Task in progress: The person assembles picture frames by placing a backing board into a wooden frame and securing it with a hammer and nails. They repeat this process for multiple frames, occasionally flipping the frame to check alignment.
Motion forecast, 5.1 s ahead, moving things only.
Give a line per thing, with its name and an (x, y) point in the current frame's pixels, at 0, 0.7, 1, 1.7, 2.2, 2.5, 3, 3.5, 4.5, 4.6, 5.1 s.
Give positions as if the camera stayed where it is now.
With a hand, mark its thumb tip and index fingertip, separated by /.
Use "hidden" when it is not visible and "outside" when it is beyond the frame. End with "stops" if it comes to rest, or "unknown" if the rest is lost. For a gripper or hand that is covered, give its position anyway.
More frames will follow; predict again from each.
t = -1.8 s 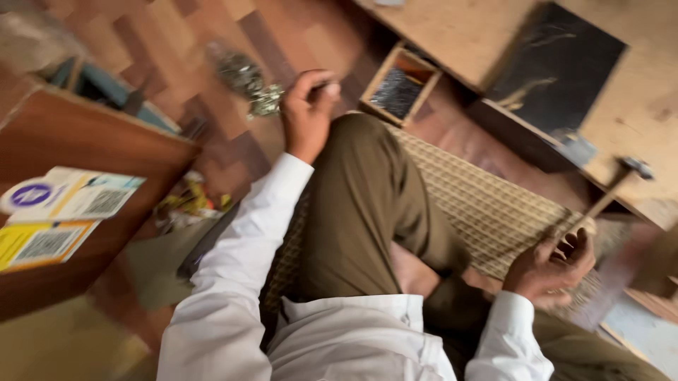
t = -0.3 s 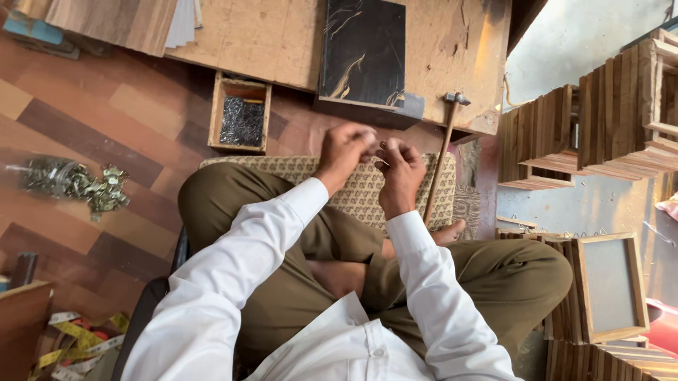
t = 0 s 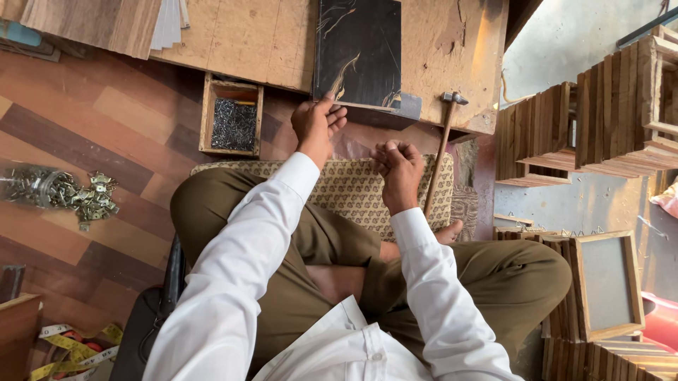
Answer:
picture frame with black marbled backing: (359, 53) (357, 62) (360, 65) (360, 65) (363, 66) (362, 68) (364, 68) (364, 69) (380, 49) stops
small metal hanger clip: (388, 146) (371, 132) (370, 120) (367, 120) (369, 121) (370, 122) (368, 121) (367, 122) (376, 104) stops
left hand: (330, 93)/(330, 100) (348, 117)/(349, 109) (353, 117)/(356, 114) (352, 118)/(353, 113) (355, 120)/(356, 116) (353, 120)/(357, 121) (356, 120)/(358, 121) (356, 120)/(360, 122) (247, 120)/(248, 117) (238, 130)/(245, 124) (237, 135)/(241, 129)
right hand: (391, 143)/(388, 144) (375, 132)/(372, 129) (375, 122)/(370, 123) (373, 121)/(368, 123) (375, 120)/(370, 122) (374, 124)/(365, 126) (369, 123)/(363, 122) (368, 121)/(363, 121) (419, 192)/(422, 187) stops

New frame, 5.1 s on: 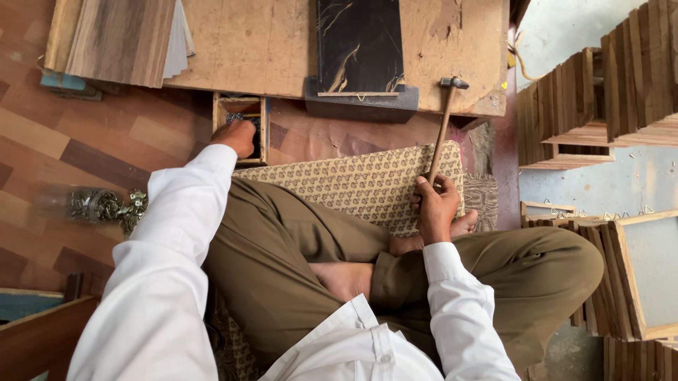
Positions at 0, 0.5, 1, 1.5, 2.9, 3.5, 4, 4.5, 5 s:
small wooden-handled hammer: (440, 142) (441, 140) (442, 140) (443, 133) (400, 115) (395, 123) (439, 131) (415, 152) (415, 152)
picture frame with black marbled backing: (359, 42) (359, 42) (359, 42) (359, 42) (362, 44) (361, 42) (358, 35) (419, 41) (394, 50)
short dark metal rod: hidden hidden (300, 94) (358, 78) (350, 73) (349, 75) hidden hidden hidden
left hand: (243, 143)/(248, 138) (250, 133)/(249, 132) (302, 94)/(306, 93) (358, 81)/(361, 81) (346, 77)/(352, 68) (345, 75)/(350, 65) (352, 93)/(359, 90) outside (258, 102)/(251, 104)
right hand: (421, 178)/(425, 175) (421, 177)/(424, 176) (421, 177)/(425, 175) (426, 171)/(426, 171) (414, 170)/(421, 158) (413, 174)/(417, 164) (433, 170)/(420, 173) (456, 155)/(450, 139) (433, 114)/(438, 96)

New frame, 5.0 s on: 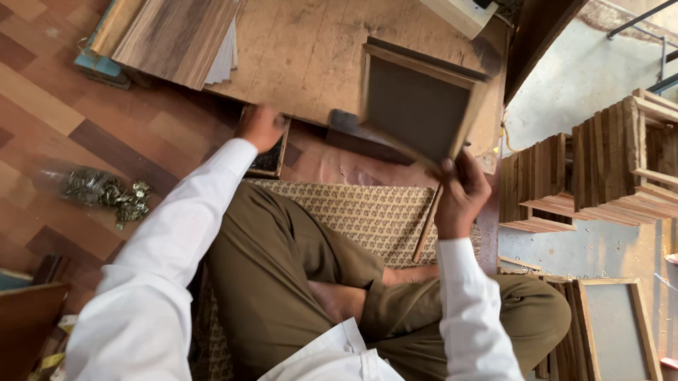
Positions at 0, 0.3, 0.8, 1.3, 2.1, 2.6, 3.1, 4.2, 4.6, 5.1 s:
small wooden-handled hammer: (430, 217) (430, 217) (430, 217) (448, 196) (445, 181) (438, 166) (406, 172) (426, 172) (430, 190) (427, 194)
picture frame with black marbled backing: (418, 106) (380, 91) (381, 95) (381, 95) (381, 95) (383, 99) (383, 99) (382, 95) (380, 91) (483, 173)
left hand: (284, 124)/(277, 124) (260, 156)/(267, 154) (263, 155)/(267, 153) (277, 133)/(276, 139) (374, 124)/(376, 125) (377, 130)/(378, 129) (374, 129)/(377, 129) (365, 121)/(374, 112) (355, 117)/(342, 102) (418, 187)/(424, 177)
right hand: (447, 164)/(452, 149) (396, 133)/(393, 120) (429, 209)/(442, 203) (423, 226)/(433, 217) (423, 215)/(422, 213) (424, 214)/(420, 213) (409, 215)/(415, 208) (419, 209)/(415, 207) (427, 216)/(427, 213) (535, 241)/(520, 221)

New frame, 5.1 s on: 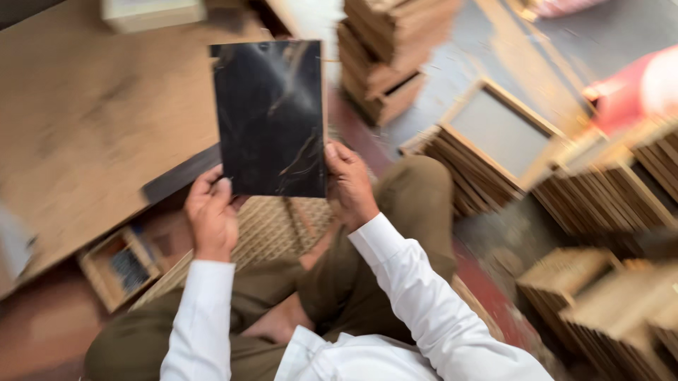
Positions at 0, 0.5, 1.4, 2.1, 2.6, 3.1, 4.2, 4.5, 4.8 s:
picture frame with black marbled backing: (270, 119) (518, 109) (502, 112) stops
empty wooden frame: hidden hidden outside outside (167, 81) (157, 114) (163, 130) (169, 156) (167, 175)
short dark metal rod: hidden hidden (257, 245) (268, 225) hidden hidden hidden hidden hidden
left hand: (227, 182)/(226, 169) (243, 236)/(241, 227) (267, 247)/(263, 239) (278, 224)/(273, 218) (88, 162)/(87, 152) (78, 142)/(77, 130) (92, 163)/(95, 155) (95, 154)/(98, 146) (118, 141)/(126, 134)
right hand: (328, 140)/(308, 135) (509, 156)/(508, 145) (370, 10)/(384, 5) (364, 12)/outside (255, 72)/(242, 81) (228, 98)/(226, 106) (242, 98)/(234, 96) (207, 116)/(205, 110) (199, 126)/(192, 111)

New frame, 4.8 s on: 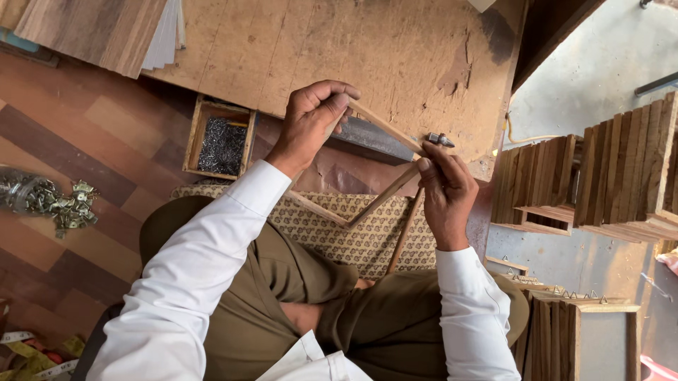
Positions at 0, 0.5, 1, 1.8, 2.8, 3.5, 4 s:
empty wooden frame: (347, 164) (353, 97) (343, 94) stops
wood-grain backing board: (93, 25) (93, 25) (93, 25) outside (345, 92) (346, 91) (352, 72)
left hand: (345, 98)/(355, 97) (364, 135)/(365, 117) (337, 134)/(351, 125) (118, 59)/(107, 48) (290, 132)/(291, 109) (290, 125)/(288, 107) (297, 98)/(275, 59)
right hand: (420, 160)/(427, 141) (415, 139)/(412, 136) (389, 150)/(397, 142) (392, 145)/(395, 138) (393, 153)/(397, 142) (394, 149)/(396, 142) (391, 142)/(395, 136)

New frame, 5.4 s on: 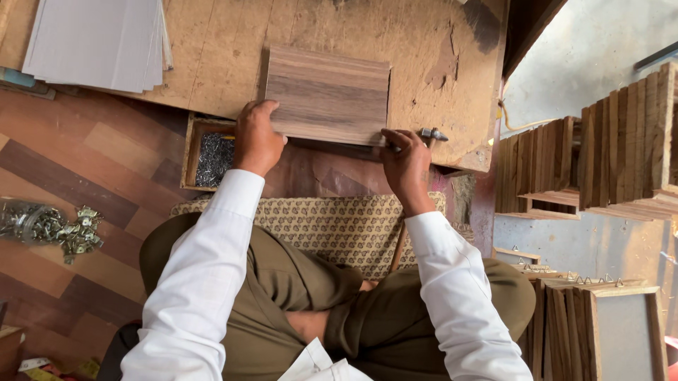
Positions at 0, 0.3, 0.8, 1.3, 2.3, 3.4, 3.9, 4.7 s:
short dark metal rod: hidden hidden hidden hidden hidden (227, 155) (346, 130) (357, 134)
left hand: (284, 135)/(276, 104) (278, 130)/(277, 101) (281, 130)/(278, 107) (277, 125)/(281, 110) (222, 167)/(225, 164) (229, 155)/(237, 152) (351, 131)/(354, 132) (359, 136)/(359, 136)
right hand: (382, 148)/(385, 131) (386, 141)/(388, 131) (384, 139)/(387, 132) (385, 144)/(388, 134) (376, 146)/(374, 141) (377, 149)/(379, 145) (375, 143)/(376, 142) (395, 231)/(388, 227)

